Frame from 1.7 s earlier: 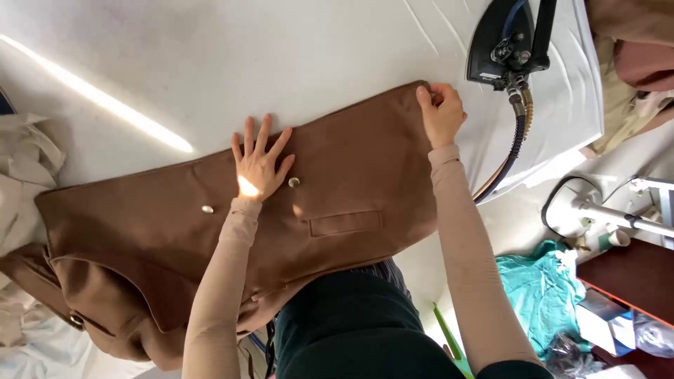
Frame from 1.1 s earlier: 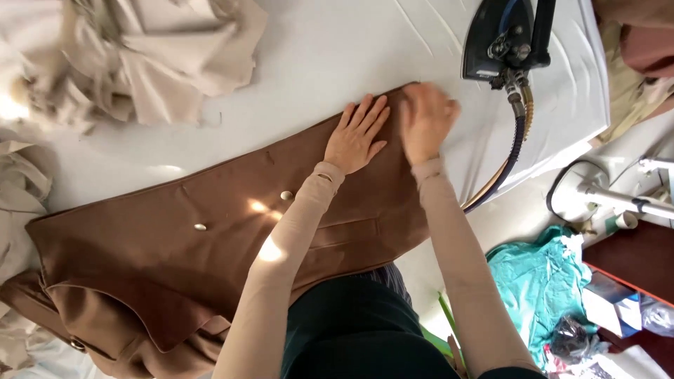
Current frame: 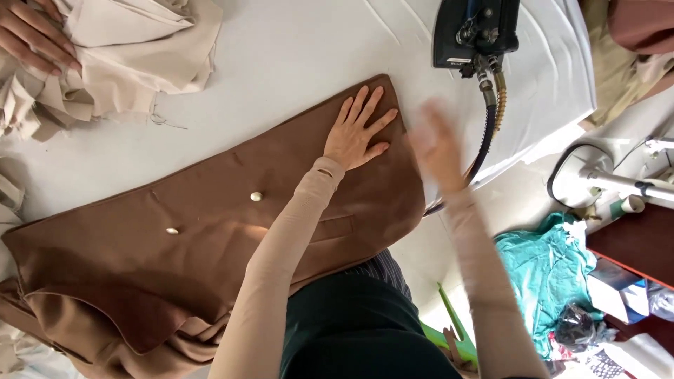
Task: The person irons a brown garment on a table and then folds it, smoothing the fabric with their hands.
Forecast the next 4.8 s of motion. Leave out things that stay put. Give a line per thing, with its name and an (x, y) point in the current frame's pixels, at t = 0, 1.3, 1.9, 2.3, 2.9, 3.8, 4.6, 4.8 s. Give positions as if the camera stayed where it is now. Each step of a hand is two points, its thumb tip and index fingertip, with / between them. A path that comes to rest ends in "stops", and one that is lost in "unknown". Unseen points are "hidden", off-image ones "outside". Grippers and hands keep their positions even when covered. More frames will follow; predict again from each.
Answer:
black steam iron with hose: (471, 29) (360, 113) (303, 135) (277, 141) (277, 164) (296, 154) (406, 69) (418, 47)
left hand: (390, 146)/(397, 110) (145, 221)/(119, 202) (145, 222)/(119, 205) (145, 221)/(117, 203) (146, 223)/(119, 205) (146, 220)/(118, 202) (143, 220)/(116, 202) (141, 222)/(113, 204)
right hand: (411, 131)/(425, 100) (351, 109)/(376, 111) (289, 159)/(321, 143) (258, 167)/(286, 131) (261, 189)/(298, 157) (281, 163)/(323, 156) (408, 43)/(442, 69) (420, 16)/(453, 43)

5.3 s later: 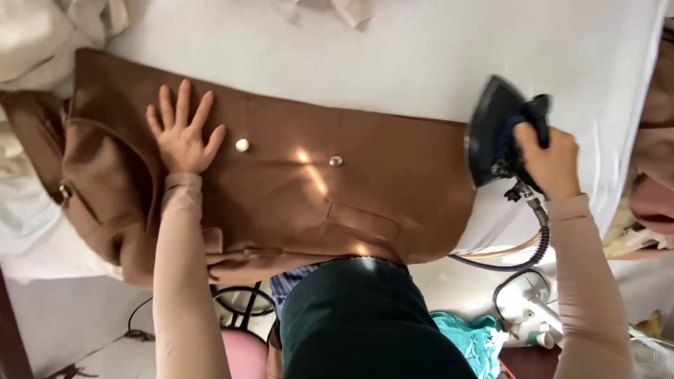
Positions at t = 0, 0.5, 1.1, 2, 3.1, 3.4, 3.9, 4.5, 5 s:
brown coat with gold buttons: (269, 184) (269, 184) (242, 181) (202, 179) (182, 181) (194, 182) (206, 183) (185, 184) (180, 182)
black steam iron with hose: (503, 132) (323, 112) (262, 106) (116, 82) (105, 75) (103, 75) (112, 116) (112, 123) (139, 113)
left hand: (223, 125)/(211, 93) (226, 125)/(210, 91) (154, 143)/(135, 112) (65, 84)/(78, 62) (99, 144)/(74, 141) (88, 135)/(82, 148) (96, 146)/(89, 152) (74, 164)/(60, 156) (51, 161)/(55, 162)
right hand: (520, 126)/(529, 153) (312, 116)/(350, 118) (252, 97)/(289, 114) (79, 73)/(141, 76) (67, 59)/(129, 63) (69, 65)/(124, 63) (75, 136)/(126, 114) (71, 152)/(133, 126) (117, 127)/(173, 125)

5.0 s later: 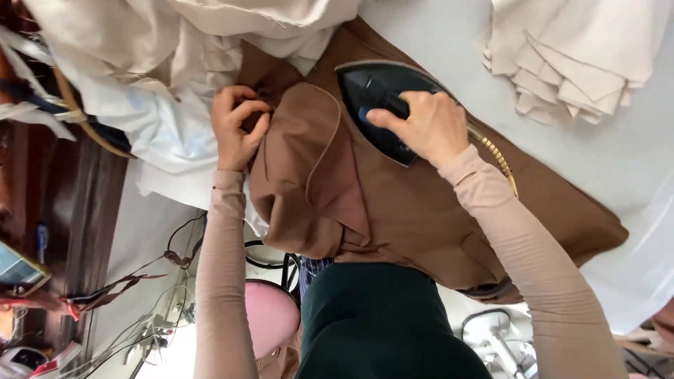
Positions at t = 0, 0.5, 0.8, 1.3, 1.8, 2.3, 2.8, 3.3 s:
brown coat with gold buttons: (411, 195) (403, 189) (410, 189) (408, 194) (417, 210) (430, 202) (425, 196) (423, 188)
black steam iron with hose: (388, 105) (370, 91) (370, 53) (381, 65) (392, 128) (466, 99) (510, 174) (501, 134)
left hand: (267, 110)/(268, 111) (268, 108)/(269, 109) (267, 109)/(269, 108) (267, 110)/(270, 108) (269, 112)/(269, 109) (266, 108)/(269, 106) (342, 61)/(326, 35) (332, 39)/(315, 41)
right hand: (367, 114)/(406, 128) (349, 101)/(387, 108) (353, 9)/outside (367, 46)/(402, 70) (369, 133)/(397, 133) (467, 80)/(488, 97) (495, 181)/(520, 190) (496, 129)/(521, 154)

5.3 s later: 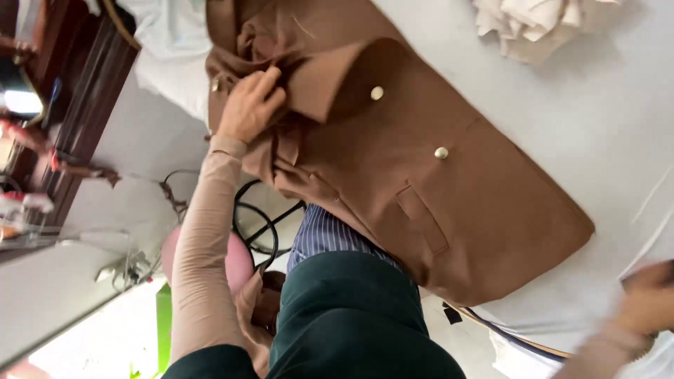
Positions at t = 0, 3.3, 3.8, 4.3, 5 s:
brown coat with gold buttons: (384, 147) (357, 263) (372, 230) (395, 180) (392, 136)
right hand: (670, 266)/(662, 282) outside unknown

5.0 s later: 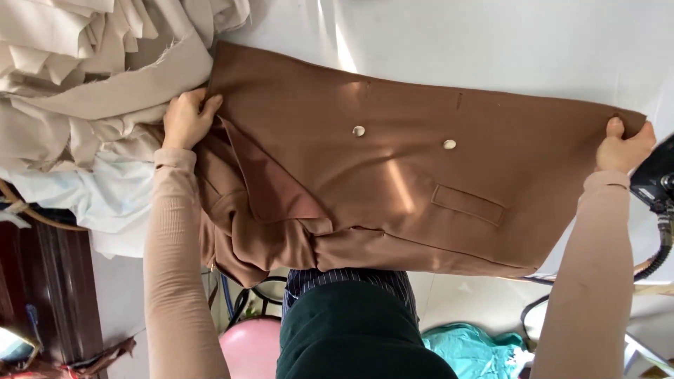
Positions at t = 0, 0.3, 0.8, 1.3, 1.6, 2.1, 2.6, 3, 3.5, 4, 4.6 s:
brown coat with gold buttons: (374, 179) (371, 177) (370, 177) (363, 181) (371, 175) (355, 179) (353, 186) (343, 184) (340, 192) (341, 185) (347, 181)
left hand: (219, 97)/(203, 115) (224, 99)/(212, 105) (224, 96)/(204, 103) (217, 126)/(212, 104) (228, 115)/(218, 87) (226, 121)/(198, 126) (210, 137)/(193, 123) (212, 136)/(197, 112) (188, 140)/(195, 134) (186, 127)/(195, 119) (217, 143)/(209, 127)
right hand: (617, 117)/(628, 119) (412, 122)/(410, 120) (298, 231)/(296, 179) (283, 231)/(265, 233) (290, 253)/(282, 231) (287, 257)/(272, 241) (317, 126)/(311, 114) (278, 86)/(261, 49) (289, 97)/(282, 84) (319, 172)/(316, 167) (317, 173)/(310, 150)

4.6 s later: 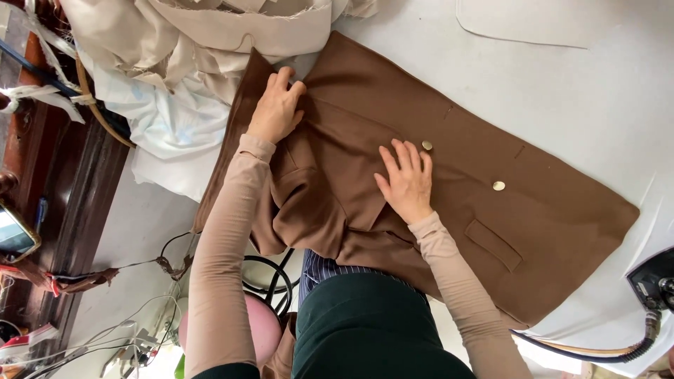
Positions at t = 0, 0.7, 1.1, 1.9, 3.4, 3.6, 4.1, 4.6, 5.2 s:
black steam iron with hose: (653, 279) (653, 279) (653, 279) (653, 279) (653, 279) (653, 279) (653, 279) (670, 272) (662, 265)
left hand: (295, 112)/(298, 94) (295, 94)/(300, 77) (293, 96)/(299, 92) (340, 135)/(353, 128) (382, 129)/(413, 109) (383, 127)/(415, 107) (383, 129)/(416, 108) (374, 125)/(413, 107) (363, 136)/(379, 110)
right hand: (378, 173)/(383, 149) (410, 92)/(411, 68) (407, 128)/(403, 129) (451, 110)/(459, 103) (448, 104)/(455, 111) (443, 105)/(453, 114) (441, 102)/(454, 114) outside outside

